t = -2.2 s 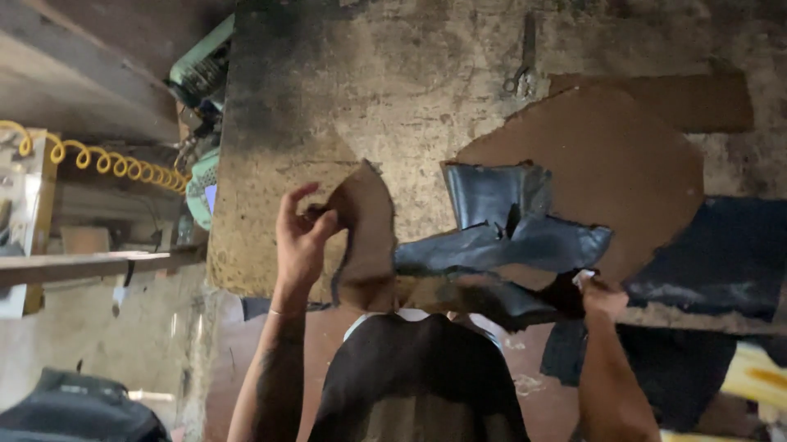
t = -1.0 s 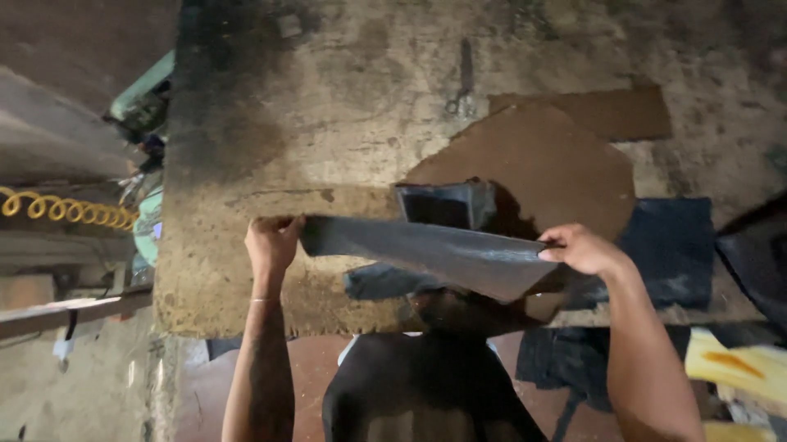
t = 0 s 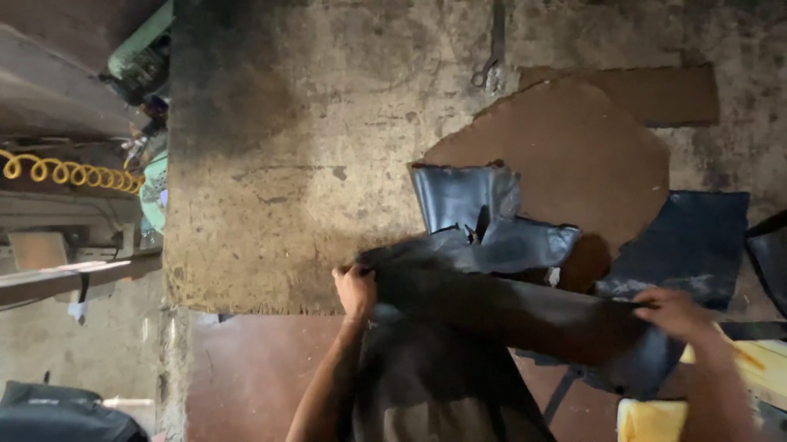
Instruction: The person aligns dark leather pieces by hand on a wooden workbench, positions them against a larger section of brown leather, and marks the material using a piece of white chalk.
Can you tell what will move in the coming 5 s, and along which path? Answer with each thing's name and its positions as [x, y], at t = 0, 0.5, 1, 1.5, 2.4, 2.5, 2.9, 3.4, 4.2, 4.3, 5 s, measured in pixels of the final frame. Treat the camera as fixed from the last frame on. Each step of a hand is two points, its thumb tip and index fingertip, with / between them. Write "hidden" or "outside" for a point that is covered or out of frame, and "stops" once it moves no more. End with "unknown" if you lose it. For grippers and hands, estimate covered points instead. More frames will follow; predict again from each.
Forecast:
long rectangular black leather strip: [504, 313] [426, 272] [354, 289] [344, 290] [369, 285] [368, 285] [373, 288] [394, 288] [380, 292] [382, 290] [329, 260]
curved notched leather piece: [473, 249] [400, 228] [349, 241] [334, 243] [335, 251] [335, 251] [335, 251] [335, 251] [358, 248] [361, 246] [288, 201]
left hand: [369, 273]/[366, 267] [284, 244]/[279, 241] [242, 280]/[238, 275] [243, 288]/[237, 282] [256, 284]/[243, 268] [254, 281]/[241, 269] [265, 286]/[254, 280] [279, 282]/[274, 281] [279, 269]/[270, 272] [277, 270]/[270, 273] [186, 239]/[175, 240]
right hand: [637, 311]/[633, 302] [565, 290]/[559, 282] [462, 256]/[461, 246] [441, 244]/[452, 216] [483, 231]/[487, 218] [483, 231]/[485, 218] [487, 236]/[493, 219] [517, 242]/[519, 236] [482, 238]/[482, 231] [475, 236]/[475, 229] [428, 178]/[429, 166]

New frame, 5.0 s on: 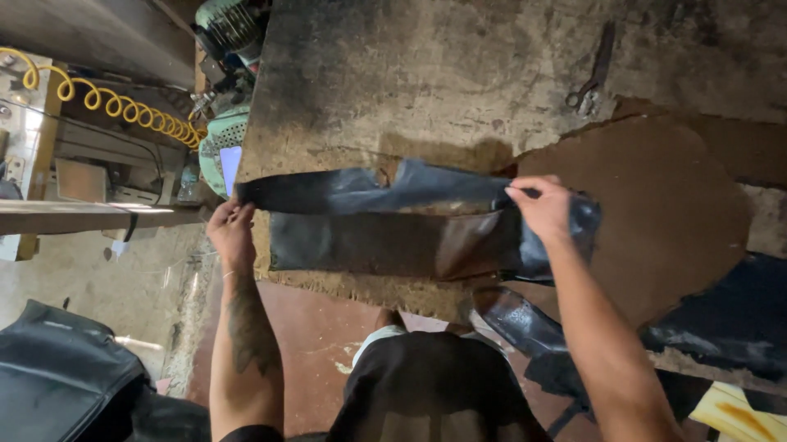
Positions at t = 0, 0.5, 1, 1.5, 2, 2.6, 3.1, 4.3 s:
long rectangular black leather strip: [393, 244] [393, 244] [393, 244] [393, 244] [393, 244] [393, 244] [393, 244] [408, 262]
curved notched leather piece: [381, 189] [389, 238] [370, 237] [370, 237] [370, 237] [370, 237] [370, 237] [360, 238]
large rounded brown leather panel: [621, 221] [621, 221] [622, 228] [576, 236] [560, 244] [580, 247] [679, 19] [484, 106]
white chalk piece: [601, 314] [601, 314] [602, 312] [602, 309] [643, 306] [683, 291] outside [553, 292]
left hand: [253, 203]/[242, 203] [267, 244]/[261, 244] [290, 232]/[256, 226] [464, 307]/[457, 300] [454, 341]/[441, 339] [466, 331]/[470, 330] outside [397, 257]/[393, 250]
right hand: [510, 191]/[514, 179] [563, 247]/[573, 236] [575, 239]/[586, 237] [600, 303]/[607, 305] [652, 314]/[656, 315] [664, 287]/[673, 291] outside [540, 295]/[548, 297]

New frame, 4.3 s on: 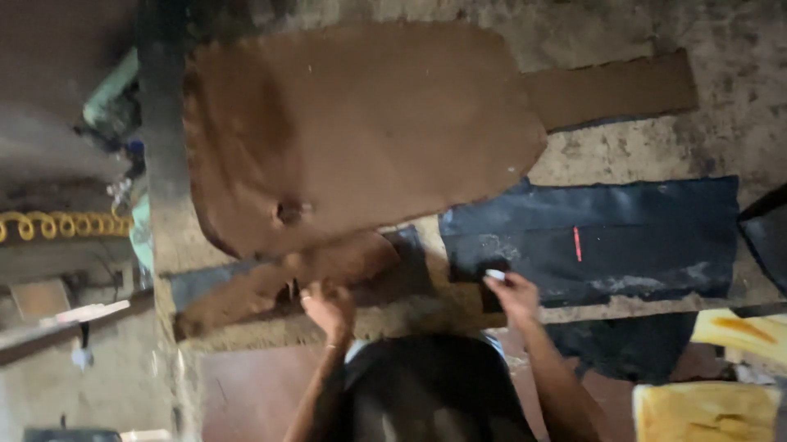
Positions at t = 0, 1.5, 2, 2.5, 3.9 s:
long rectangular black leather strip: [338, 292] [358, 176] [352, 180] stops
curved notched leather piece: [295, 280] [350, 159] [324, 179] stops
brown rectangular leather strip: [603, 91] [603, 91] [597, 96] [638, 136] [542, 100]
white chalk piece: [496, 275] [513, 124] [606, 101] [717, 127] [519, 259]
left hand: [336, 287]/[329, 282] [248, 204]/[186, 205] [323, 259]/[295, 261] [297, 256]/[273, 271] [338, 222]/[331, 223]
right hand: [486, 280]/[496, 279] [504, 139]/[512, 134] [591, 110]/[597, 108] [728, 137]/[718, 130] [510, 262]/[521, 256]

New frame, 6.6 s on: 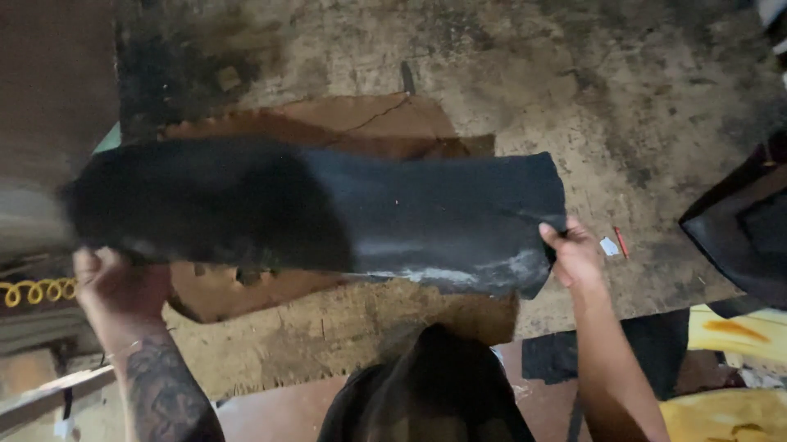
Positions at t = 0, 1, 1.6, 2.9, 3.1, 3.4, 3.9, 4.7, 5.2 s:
wide scuffed black leather panel: [326, 215] [359, 206] [359, 212] [356, 214] [353, 211] [357, 210] [366, 209] [371, 208] [367, 213]
left hand: [153, 250]/[127, 232] [467, 309]/[469, 280] [469, 278]/[468, 258] [443, 253]/[445, 249] [436, 252]/[439, 248] [448, 249]/[450, 248] [476, 253]/[477, 248] [478, 247]/[478, 244] [469, 247]/[474, 250]
right hand: [543, 225]/[546, 225] [458, 286]/[460, 286] [460, 237]/[469, 229] [471, 243]/[471, 235] [470, 241]/[464, 235] [458, 240]/[460, 238] [478, 236]/[477, 251] [476, 241]/[475, 249] [477, 243]/[476, 251]

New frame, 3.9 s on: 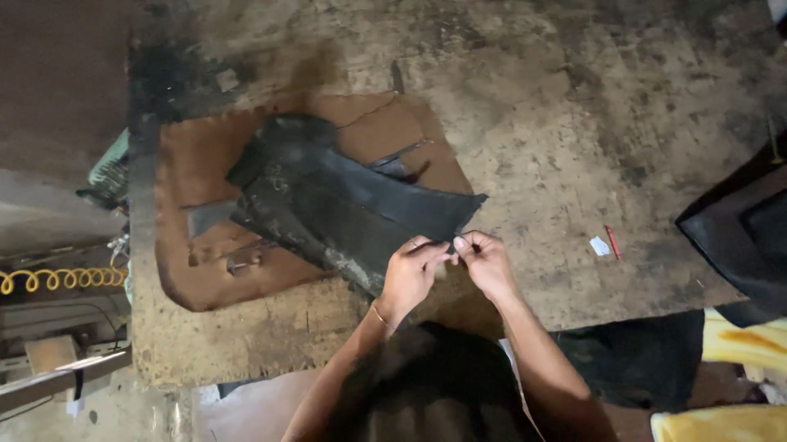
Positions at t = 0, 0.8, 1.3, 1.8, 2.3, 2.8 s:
wide scuffed black leather panel: [344, 209] [349, 207] [345, 212] [351, 214] [369, 204] [360, 204]
left hand: [446, 253]/[448, 248] [447, 247]/[448, 244] [440, 246]/[444, 249] [448, 259]/[451, 261] [464, 269]/[462, 272] [456, 262]/[456, 268]
right hand: [455, 237]/[453, 251] [452, 241]/[450, 249] [453, 243]/[451, 251] [481, 259]/[485, 249] [597, 249]/[602, 242] [589, 249]/[595, 248]

